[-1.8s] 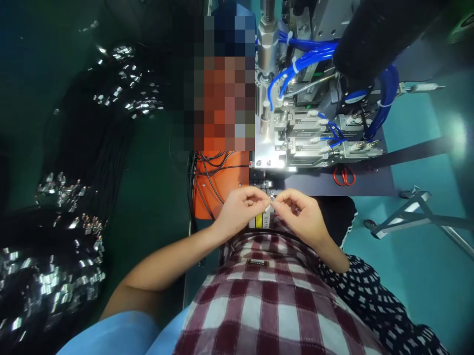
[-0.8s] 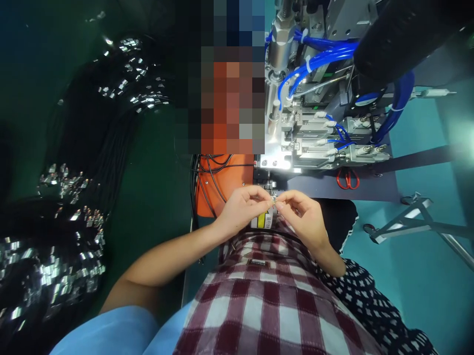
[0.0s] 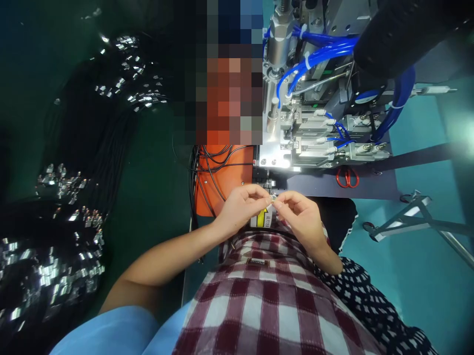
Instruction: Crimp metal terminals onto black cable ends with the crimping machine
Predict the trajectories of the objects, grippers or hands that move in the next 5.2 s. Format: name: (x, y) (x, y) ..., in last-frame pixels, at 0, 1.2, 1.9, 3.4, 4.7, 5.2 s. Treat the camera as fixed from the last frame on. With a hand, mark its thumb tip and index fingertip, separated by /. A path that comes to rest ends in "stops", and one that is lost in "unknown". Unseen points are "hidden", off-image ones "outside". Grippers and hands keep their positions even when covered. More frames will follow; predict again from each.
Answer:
black cable: (218, 186) (218, 189) (221, 179) (221, 174) stops
left hand: (276, 200)/(269, 203) (277, 200)/(272, 205) (265, 191)/(266, 194) (256, 183)/(260, 183) stops
right hand: (273, 202)/(276, 206) (277, 198)/(277, 204) (278, 189)/(281, 195) (275, 181)/(279, 188) (280, 181)/(280, 184) (280, 182)/(278, 186)

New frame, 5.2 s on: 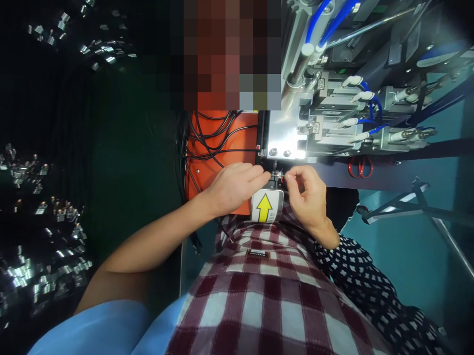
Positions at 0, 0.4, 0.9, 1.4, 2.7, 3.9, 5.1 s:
black cable: (218, 163) (218, 163) (218, 163) (219, 161) (220, 162) (219, 163) (225, 170)
left hand: (263, 178)/(267, 176) (262, 178)/(265, 178) (262, 178)/(266, 176) (262, 178)/(267, 176) (262, 178)/(269, 176) (262, 180)/(268, 176) (267, 184)/(278, 176)

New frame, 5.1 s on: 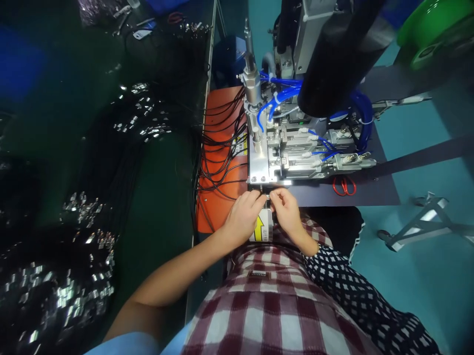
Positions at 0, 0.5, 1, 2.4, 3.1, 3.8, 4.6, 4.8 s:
black cable: hidden hidden hidden (268, 232) (212, 223) (214, 215) (217, 219) (212, 214)
left hand: (258, 204)/(267, 197) (226, 212)/(237, 196) (226, 212)/(238, 196) (245, 222)/(259, 213) (263, 227)/(268, 223) (269, 220)/(265, 223) (272, 219)/(269, 219) (272, 215)/(269, 216)
right hand: (271, 191)/(271, 198) (271, 191)/(271, 198) (290, 195)/(287, 202) (274, 228)/(273, 218) (267, 224)/(270, 224) (281, 217)/(281, 224) (277, 216)/(278, 224) (278, 212)/(278, 219)

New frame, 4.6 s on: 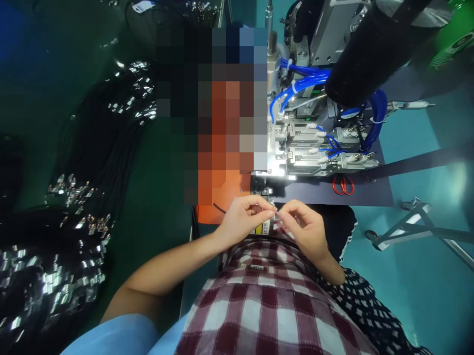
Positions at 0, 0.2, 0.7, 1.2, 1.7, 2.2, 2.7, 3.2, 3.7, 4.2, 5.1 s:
black cable: (221, 210) (216, 205) stops
left hand: (277, 213)/(273, 213) (277, 209)/(273, 210) (278, 211)/(270, 211) (275, 209)/(269, 210) stops
right hand: (281, 210)/(281, 219) (282, 206)/(282, 213) (280, 219)/(272, 212) (282, 209)/(281, 213) (272, 209)/(273, 212) (267, 213)/(269, 220) (269, 212)/(268, 218) (273, 209)/(273, 212) stops

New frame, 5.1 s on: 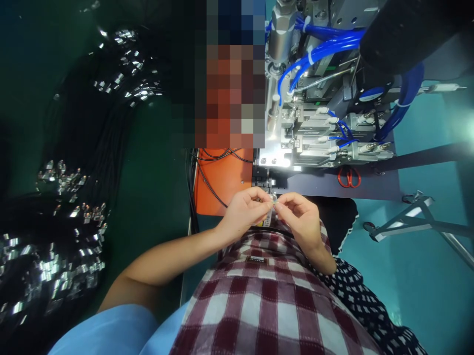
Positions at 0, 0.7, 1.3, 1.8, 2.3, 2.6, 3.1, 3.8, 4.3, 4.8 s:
black cable: (215, 194) (214, 194) (212, 194) (210, 187) stops
left hand: (277, 201)/(269, 205) (277, 200)/(270, 203) (272, 199)/(272, 200) (255, 187)/(267, 184) stops
right hand: (275, 203)/(277, 206) (279, 201)/(276, 199) (283, 192)/(283, 198) (278, 180)/(279, 185) (277, 180)/(278, 185) (277, 181)/(278, 185) (278, 181)/(278, 185) (278, 180)/(278, 185) (276, 180)/(277, 187) (276, 177)/(277, 181)

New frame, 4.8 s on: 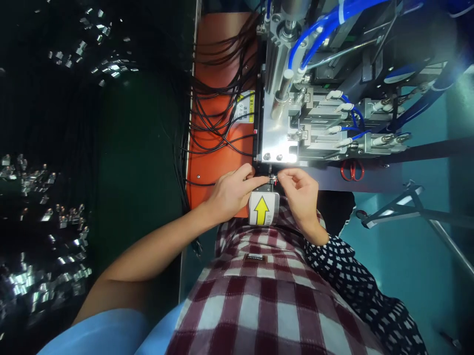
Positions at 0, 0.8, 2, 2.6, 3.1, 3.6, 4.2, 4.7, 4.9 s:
black cable: (205, 185) (204, 185) (215, 193) (217, 193) (219, 191) (214, 198) (190, 156) stops
black cable: hidden hidden hidden hidden hidden hidden hidden (216, 192) (239, 197)
left hand: (257, 183)/(267, 178) (256, 182)/(267, 179) (262, 188)/(268, 180) (264, 188)/(269, 179) (227, 200)/(236, 179) (228, 198)/(238, 178) (229, 157)/(243, 140) (187, 170)/(202, 165) (211, 186)/(228, 179)
right hand: (279, 173)/(280, 177) (275, 185)/(276, 190) (279, 174)/(279, 181) (279, 174)/(279, 181) (279, 176)/(279, 184) (293, 177)/(287, 181) (310, 177)/(307, 182) (319, 182)/(315, 187) (307, 193)/(305, 191)

